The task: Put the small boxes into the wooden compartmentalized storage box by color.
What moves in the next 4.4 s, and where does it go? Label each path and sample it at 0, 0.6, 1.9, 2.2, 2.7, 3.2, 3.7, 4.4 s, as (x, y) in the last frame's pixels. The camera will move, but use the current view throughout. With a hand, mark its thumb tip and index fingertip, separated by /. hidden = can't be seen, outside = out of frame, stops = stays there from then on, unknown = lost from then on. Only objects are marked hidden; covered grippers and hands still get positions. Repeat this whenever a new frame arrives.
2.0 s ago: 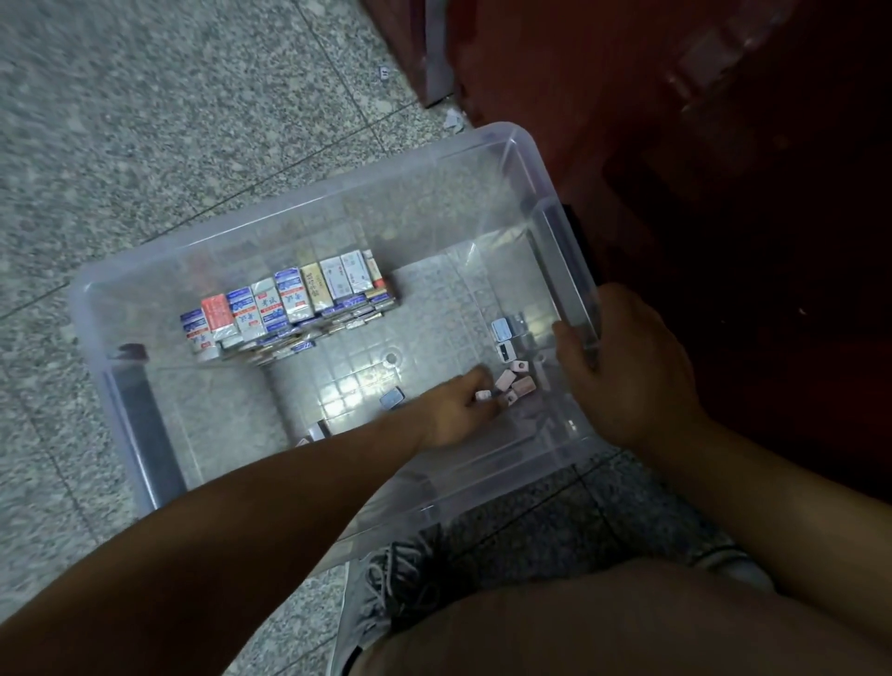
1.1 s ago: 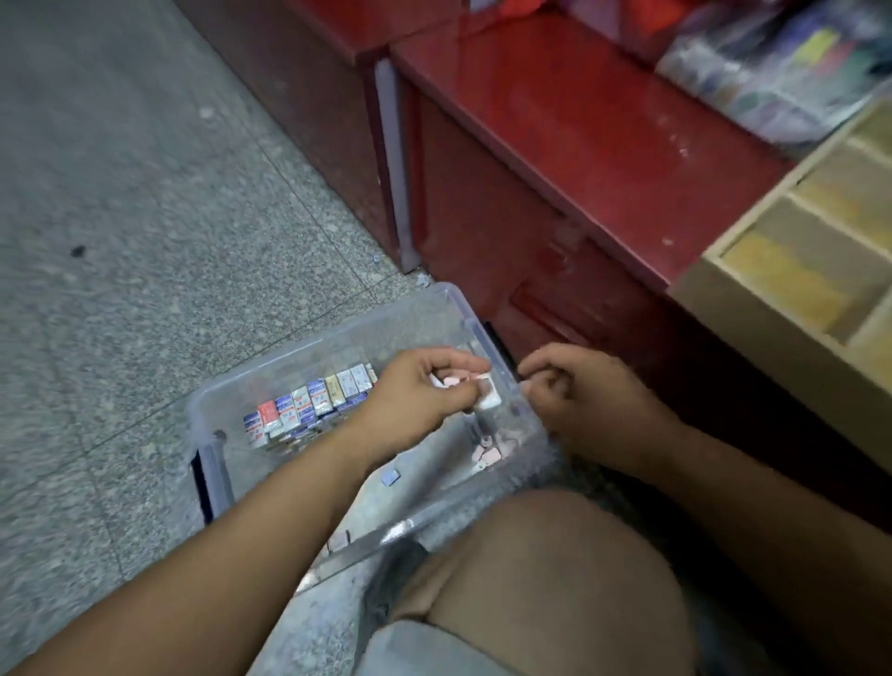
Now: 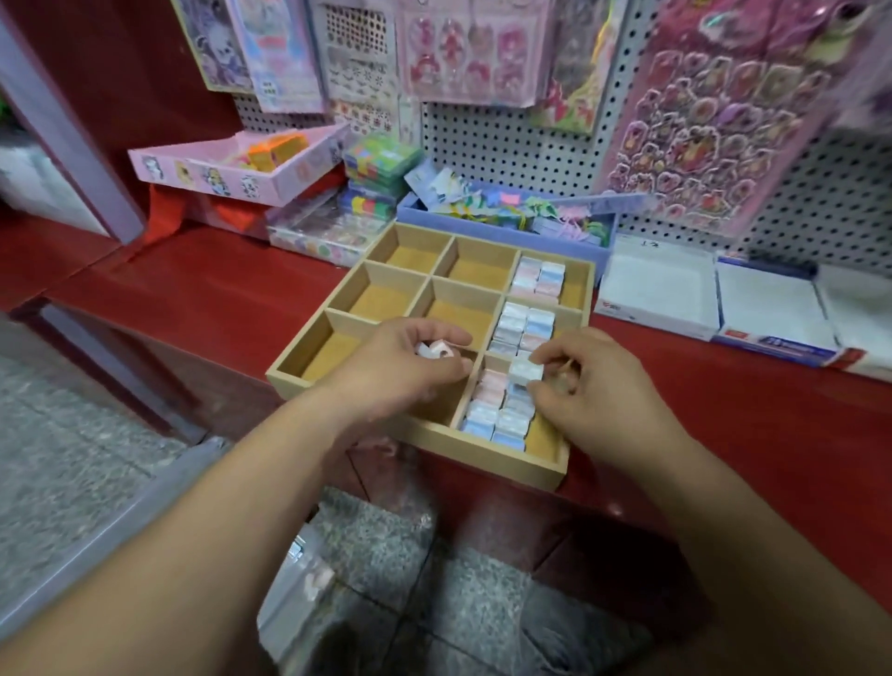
small white box: (525, 369) (493, 368) (494, 370) (494, 370) hidden hidden hidden hidden
small pink box: (443, 350) (459, 349) (522, 376) (520, 376) hidden hidden hidden hidden
small grey-blue box: hidden hidden (453, 348) (466, 349) (484, 369) (501, 371) hidden hidden
small pale blue box: hidden hidden hidden hidden hidden (429, 360) (431, 358) (463, 370)
left hand: (466, 360)/(468, 345) (481, 357)/(466, 356) (468, 359)/(476, 342) (461, 361)/(462, 331) (474, 357)/(475, 350) (449, 372)/(452, 358) (432, 370)/(462, 354) (465, 386)/(465, 358)
right hand: (533, 384)/(530, 364) (502, 373)/(502, 371) (516, 389)/(537, 369) (510, 389)/(526, 382) (488, 384)/(483, 360) (486, 383)/(498, 367) (480, 390)/(490, 399) (478, 402)/(487, 370)

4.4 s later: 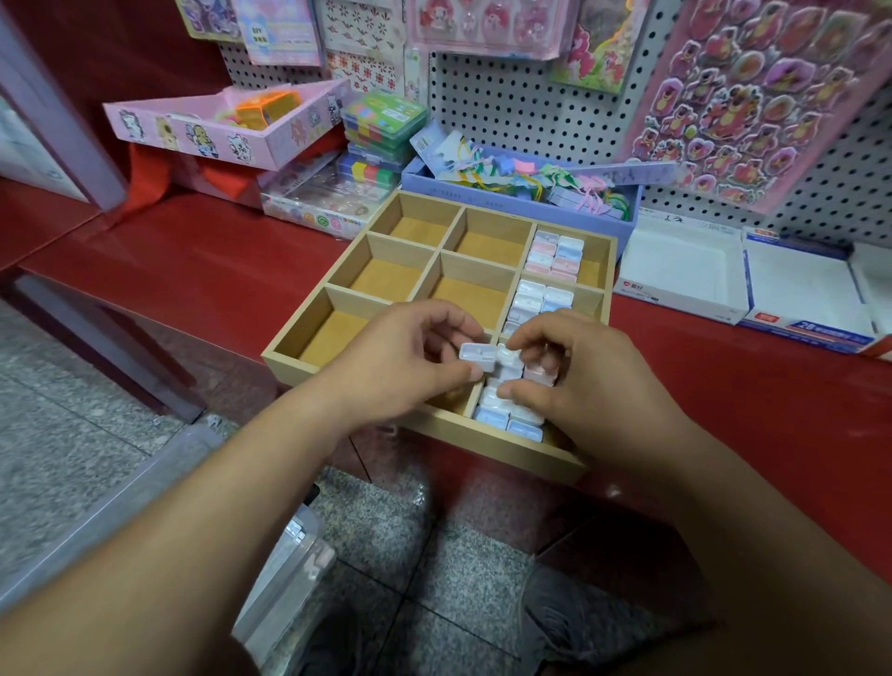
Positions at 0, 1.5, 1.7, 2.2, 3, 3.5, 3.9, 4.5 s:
bunch of small pastel boxes: hidden hidden hidden (278, 559) (278, 559) (266, 560) (280, 549) (286, 543)
left hand: (480, 373)/(480, 343) (237, 431)/(241, 439) (157, 548)/(163, 553) outside (255, 636)/(237, 623) (287, 579)/(258, 556) (314, 556)/(288, 521) (315, 552)/(304, 532)
right hand: (495, 391)/(506, 356) (279, 519)/(305, 529) (248, 556)/(271, 544) (260, 518)/(286, 482) (258, 525)/(279, 477) (259, 523)/(279, 478) (261, 521)/(281, 476) (267, 518)/(281, 474)

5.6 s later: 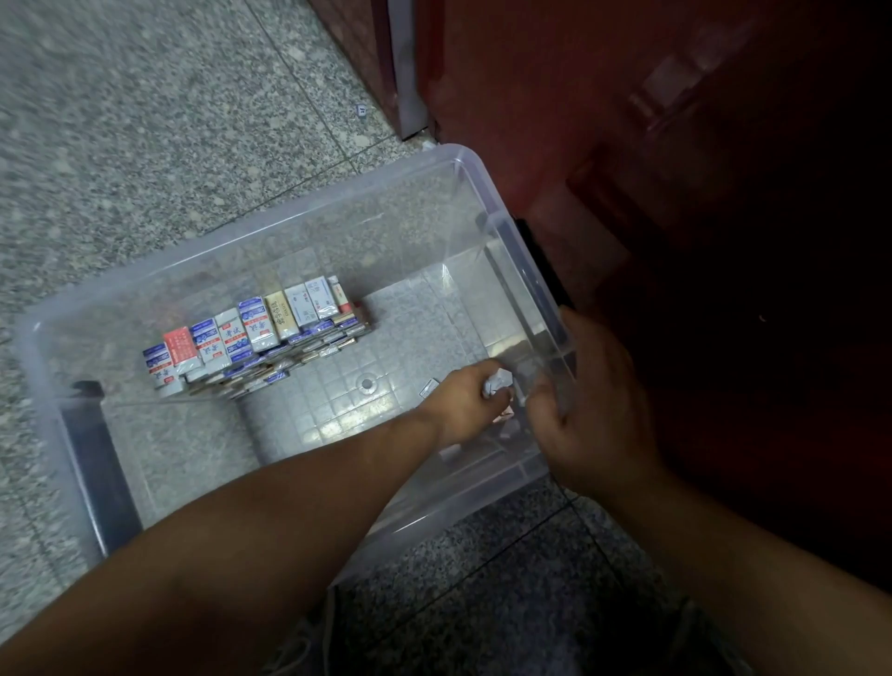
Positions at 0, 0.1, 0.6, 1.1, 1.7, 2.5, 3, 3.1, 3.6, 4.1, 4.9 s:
bunch of small pastel boxes: (498, 383) (494, 375) (531, 378) hidden hidden hidden hidden hidden hidden hidden hidden
left hand: (505, 392)/(514, 380) (507, 385)/(510, 385) (541, 332)/(540, 338) unknown
right hand: (538, 374)/(563, 309) (535, 370)/(561, 310) (628, 433)/(608, 400) unknown

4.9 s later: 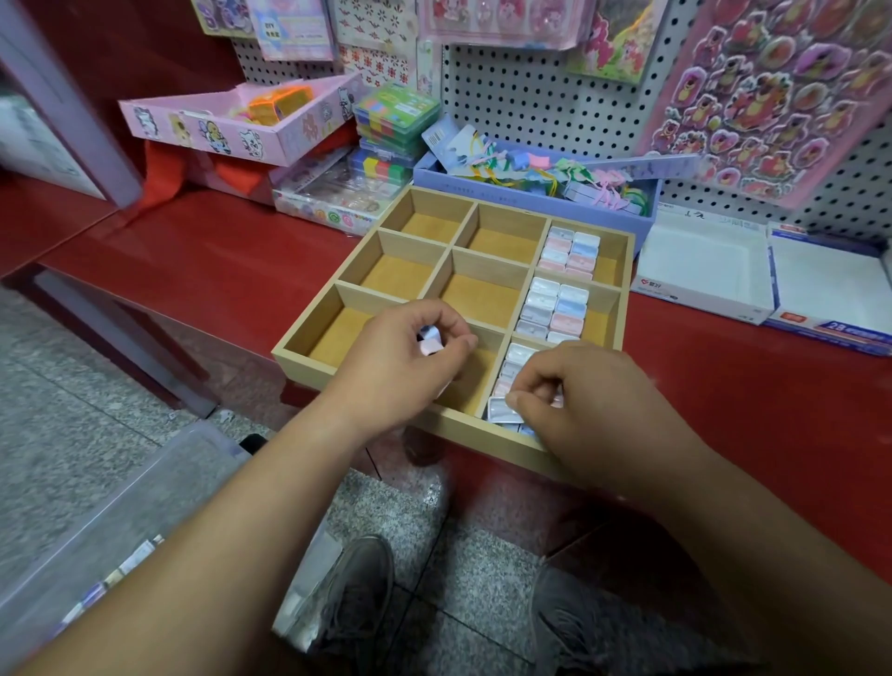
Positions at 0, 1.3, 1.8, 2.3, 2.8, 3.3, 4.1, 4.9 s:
bunch of small pastel boxes: (431, 340) (438, 339) (452, 341) (462, 340) (475, 335) (467, 256) (500, 249) (485, 267)
small pale blue box: hidden (541, 406) (537, 427) stops
small blue box: hidden hidden (459, 337) (477, 334) (501, 326) (573, 240) hidden (562, 219)
small pink box: hidden hidden hidden (446, 345) (475, 335) (467, 256) (510, 242) (588, 228)
left hand: (471, 338)/(466, 349) (493, 356)/(474, 356) (483, 349)/(499, 330) (488, 355)/(484, 338) (509, 342)/(516, 326) (496, 238)/(492, 264) (520, 247)/(519, 236) (500, 268)/(495, 252)
right hand: (508, 389)/(515, 405) (552, 414)/(545, 416) (552, 435)/(545, 439) (520, 364)/(511, 350) (506, 324)/(521, 330) (576, 244)/(573, 250) (536, 223)/(540, 229) (585, 236)/(580, 221)

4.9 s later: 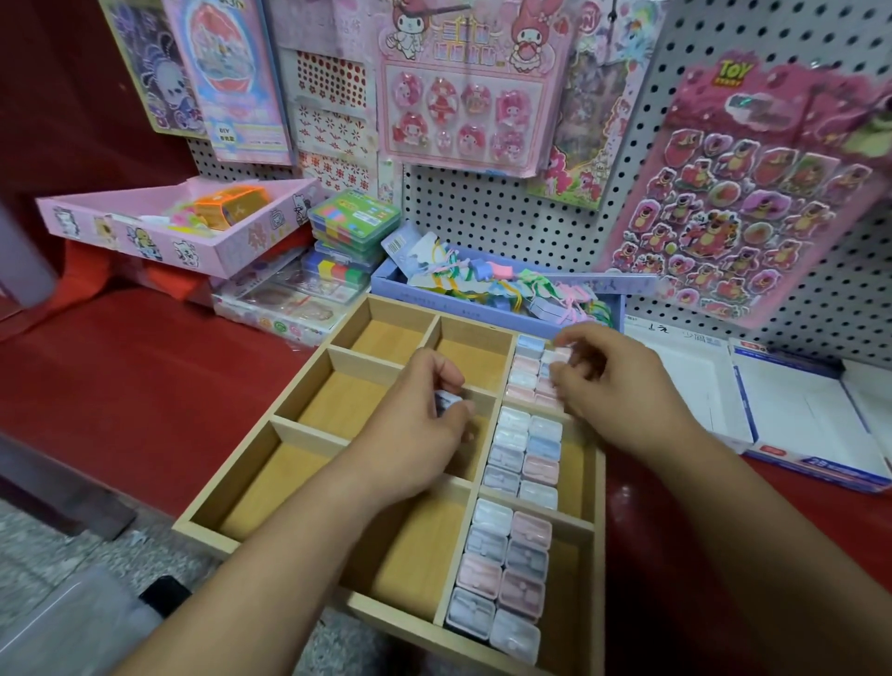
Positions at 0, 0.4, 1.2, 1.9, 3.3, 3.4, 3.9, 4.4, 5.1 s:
bunch of small pastel boxes: (447, 401) (458, 397) (481, 393) hidden hidden hidden hidden hidden hidden
left hand: (465, 401)/(458, 386) (505, 394)/(488, 385) (475, 410)/(475, 379) (416, 421)/(392, 410) outside outside outside outside outside
right hand: (555, 364)/(549, 349) (554, 361)/(559, 364) (485, 409)/(496, 412) (524, 361)/(535, 362) outside/(225, 663) outside/(224, 662) outside/(221, 656) outside/(221, 657) outside/(218, 658)

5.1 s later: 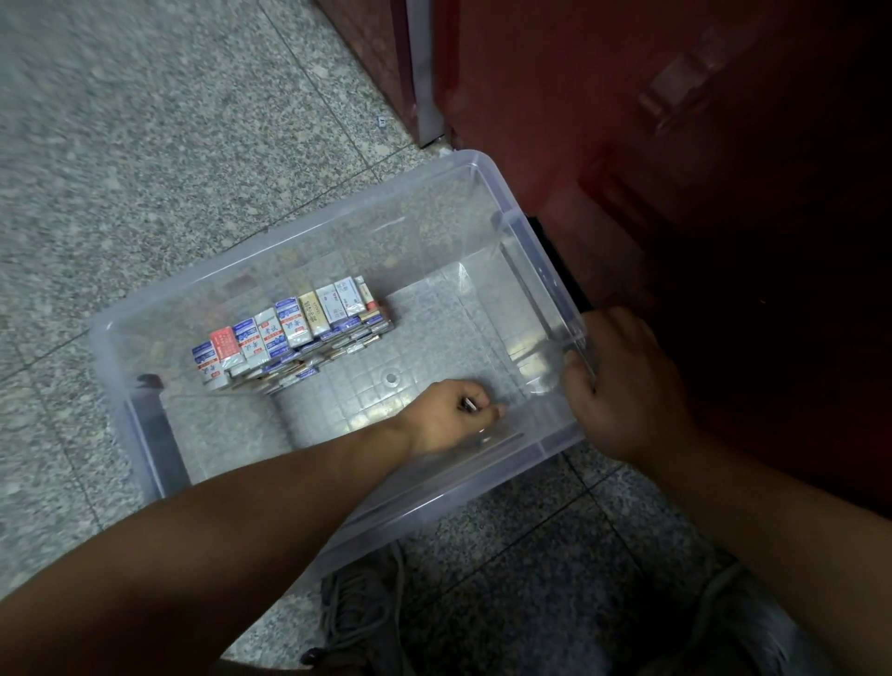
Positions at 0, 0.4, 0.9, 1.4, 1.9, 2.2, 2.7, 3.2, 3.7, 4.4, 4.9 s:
bunch of small white boxes: (468, 406) (488, 368) hidden hidden hidden hidden hidden hidden hidden hidden hidden
left hand: (502, 411)/(487, 424) (549, 399)/(518, 388) unknown
right hand: (572, 354)/(577, 334) (578, 372)/(570, 321) unknown

